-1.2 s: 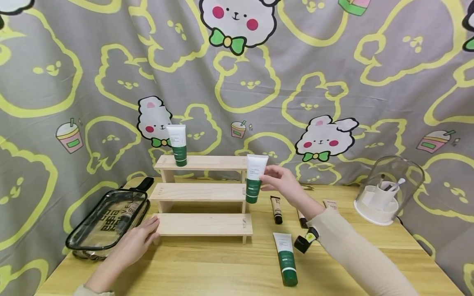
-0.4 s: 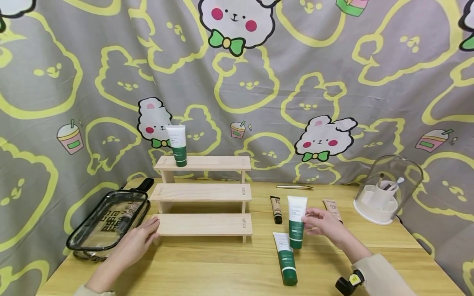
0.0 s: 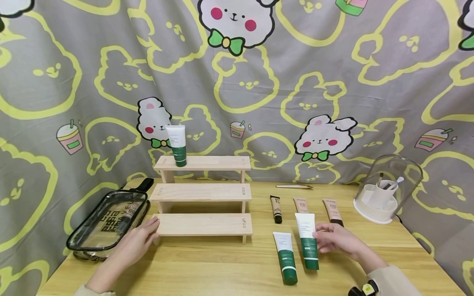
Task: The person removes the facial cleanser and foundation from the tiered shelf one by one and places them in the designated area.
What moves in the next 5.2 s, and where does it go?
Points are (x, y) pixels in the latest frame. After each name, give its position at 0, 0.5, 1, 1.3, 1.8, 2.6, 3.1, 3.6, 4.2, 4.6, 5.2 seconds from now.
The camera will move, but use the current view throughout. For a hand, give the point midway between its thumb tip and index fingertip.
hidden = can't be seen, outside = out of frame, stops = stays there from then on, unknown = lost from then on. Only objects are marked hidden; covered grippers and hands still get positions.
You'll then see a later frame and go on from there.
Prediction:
white and green cleanser tube: (308, 241) (313, 256) stops
right hand: (314, 236) (320, 250) (322, 254) (322, 255) (323, 256) (330, 252) (323, 215) (282, 182) (234, 153) (206, 140) (180, 131)

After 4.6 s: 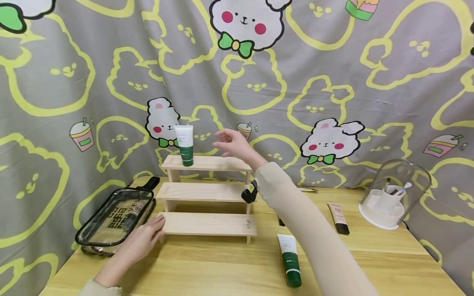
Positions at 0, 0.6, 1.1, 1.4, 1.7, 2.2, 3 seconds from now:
white and green cleanser tube: (185, 146) (185, 146) (187, 146) (188, 146) (188, 148) (200, 153) hidden
right hand: (213, 140) (188, 131) (190, 130) (191, 130) (195, 132) (212, 136) unknown

